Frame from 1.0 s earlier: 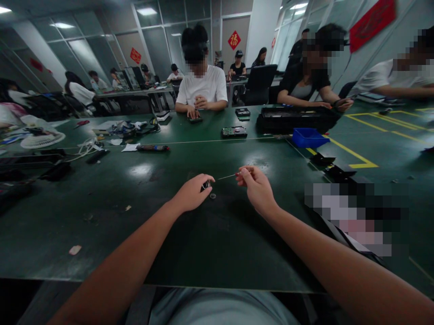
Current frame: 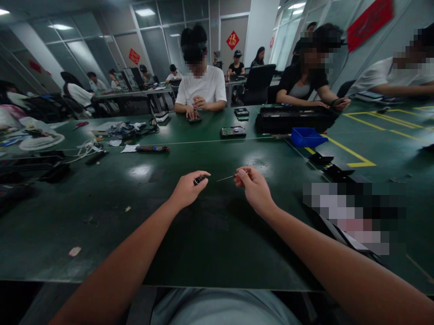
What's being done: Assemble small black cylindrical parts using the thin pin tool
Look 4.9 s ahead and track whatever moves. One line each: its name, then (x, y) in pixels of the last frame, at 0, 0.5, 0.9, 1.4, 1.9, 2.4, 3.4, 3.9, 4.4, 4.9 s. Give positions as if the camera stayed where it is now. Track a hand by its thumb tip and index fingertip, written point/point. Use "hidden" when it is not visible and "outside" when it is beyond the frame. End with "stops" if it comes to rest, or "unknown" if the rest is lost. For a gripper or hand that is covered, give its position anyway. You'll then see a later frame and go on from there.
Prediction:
black cylindrical part: (199, 180) (185, 173) (146, 170) (64, 190) (54, 196) (49, 198) (49, 199) (48, 199) (55, 192) (138, 167)
left hand: (206, 180)/(209, 177) (187, 163)/(192, 161) (146, 164)/(150, 156) (71, 186)/(67, 180) (59, 196)/(53, 187) (54, 197)/(47, 189) (50, 197)/(44, 191) (50, 198)/(45, 191) (56, 187)/(52, 183) (138, 163)/(141, 152)

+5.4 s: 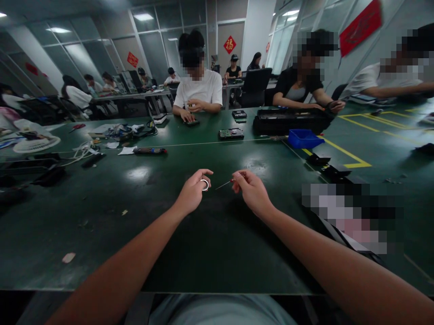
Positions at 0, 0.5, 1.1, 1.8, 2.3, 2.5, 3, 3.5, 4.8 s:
left hand: (206, 183)/(213, 175) (209, 191)/(212, 182) stops
right hand: (234, 172)/(232, 178) (233, 174)/(232, 182) (235, 172)/(233, 173) (232, 173)/(238, 186) (228, 179)/(235, 186) (230, 181)/(229, 181) (228, 182)/(225, 179) (236, 171)/(232, 174) (230, 174)/(235, 185)

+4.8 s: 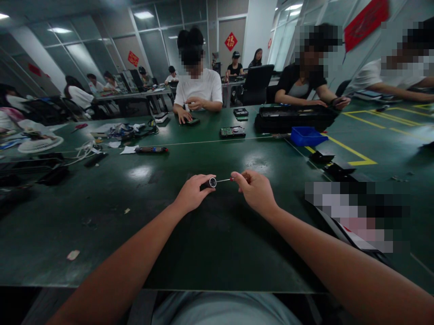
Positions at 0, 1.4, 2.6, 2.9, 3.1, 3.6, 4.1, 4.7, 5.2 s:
black cylindrical part: (209, 183) (208, 183) (210, 185) (210, 186) (210, 186) (197, 172) (211, 192) (208, 190) (191, 175)
small round ring cap: (213, 182) (212, 182) (214, 185) (215, 186) (215, 186) (218, 191) hidden hidden hidden
left hand: (213, 188)/(216, 177) (212, 188)/(216, 177) (212, 189)/(217, 179) (213, 190)/(218, 180) (212, 190)/(217, 180) (202, 174)/(202, 166) (218, 192)/(221, 189) (213, 194)/(214, 191) (203, 172)/(203, 173)
right hand: (231, 173)/(236, 184) (242, 166)/(240, 173) (237, 172)/(234, 175) stops

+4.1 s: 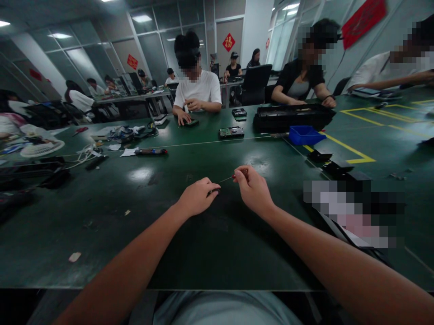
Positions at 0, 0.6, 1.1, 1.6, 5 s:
black cylindrical part: (210, 192) (207, 191) (189, 176) (165, 175) hidden
left hand: (216, 193)/(220, 189) (212, 194)/(213, 191) (201, 173)/(202, 173) (164, 164)/(168, 162) unknown

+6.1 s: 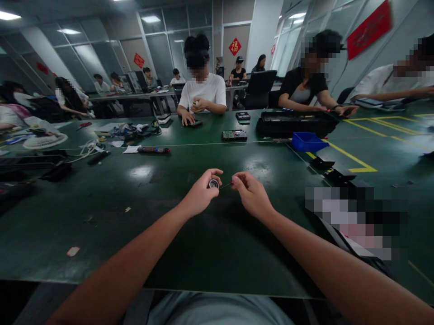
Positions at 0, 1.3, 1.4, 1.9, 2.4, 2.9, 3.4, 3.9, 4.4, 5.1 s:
right hand: (234, 178)/(232, 180) (237, 174)/(235, 178) (235, 173)/(237, 186) (232, 176)/(238, 190) (234, 177)/(229, 181) (235, 179)/(234, 175) (243, 169)/(241, 175) (240, 171)/(237, 175) (235, 173)/(238, 184) (236, 177)/(231, 182)

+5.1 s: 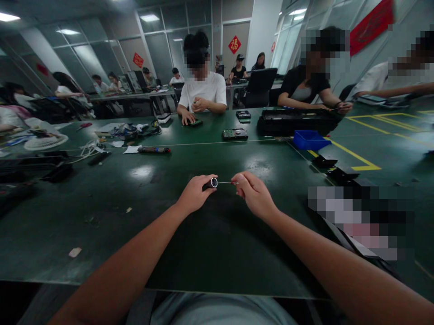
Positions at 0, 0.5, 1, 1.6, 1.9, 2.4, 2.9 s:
black cylindrical part: (211, 183) (213, 184) (212, 187) (207, 178) (208, 182) (217, 195) (190, 181)
small round ring cap: (214, 182) (217, 183) (217, 187) (222, 194) (222, 194) hidden hidden
left hand: (215, 189)/(218, 177) (216, 189)/(222, 177) (215, 191)/(221, 181) (212, 184)/(213, 173) (217, 185)/(215, 181) (223, 199)/(223, 194) (194, 172)/(199, 171)
right hand: (238, 176)/(232, 181) (246, 169)/(242, 174) stops

